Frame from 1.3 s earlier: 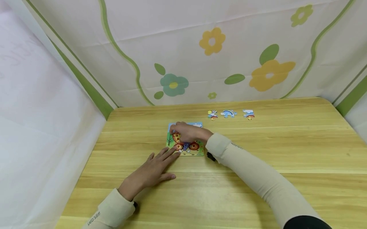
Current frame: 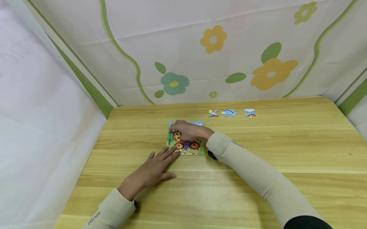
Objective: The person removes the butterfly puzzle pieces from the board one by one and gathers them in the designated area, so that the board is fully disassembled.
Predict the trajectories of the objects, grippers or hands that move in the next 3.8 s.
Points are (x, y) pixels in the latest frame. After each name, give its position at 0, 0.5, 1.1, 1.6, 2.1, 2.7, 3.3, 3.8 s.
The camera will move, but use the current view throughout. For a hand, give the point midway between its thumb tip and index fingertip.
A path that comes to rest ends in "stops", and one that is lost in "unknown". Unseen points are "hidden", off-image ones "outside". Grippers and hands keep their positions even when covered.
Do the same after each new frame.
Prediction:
yellow wing and green tree puzzle piece: (175, 137) (175, 137) (175, 137) (175, 136) (175, 136) (176, 135) (193, 128) (206, 125)
right hand: (174, 137) (174, 137) (174, 137) (174, 137) (174, 137) (174, 136) (191, 127) (206, 124)

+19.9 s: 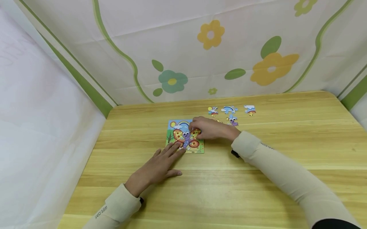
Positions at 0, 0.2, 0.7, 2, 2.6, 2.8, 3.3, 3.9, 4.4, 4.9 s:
yellow spotted wing puzzle piece: (196, 134) (196, 134) (196, 134) (196, 134) (196, 134) (196, 134) (192, 134) (191, 134) (193, 132) (202, 128)
right hand: (193, 136) (191, 138) (190, 137) (190, 138) (190, 137) (190, 138) (189, 138) (189, 137) (191, 137) (201, 129)

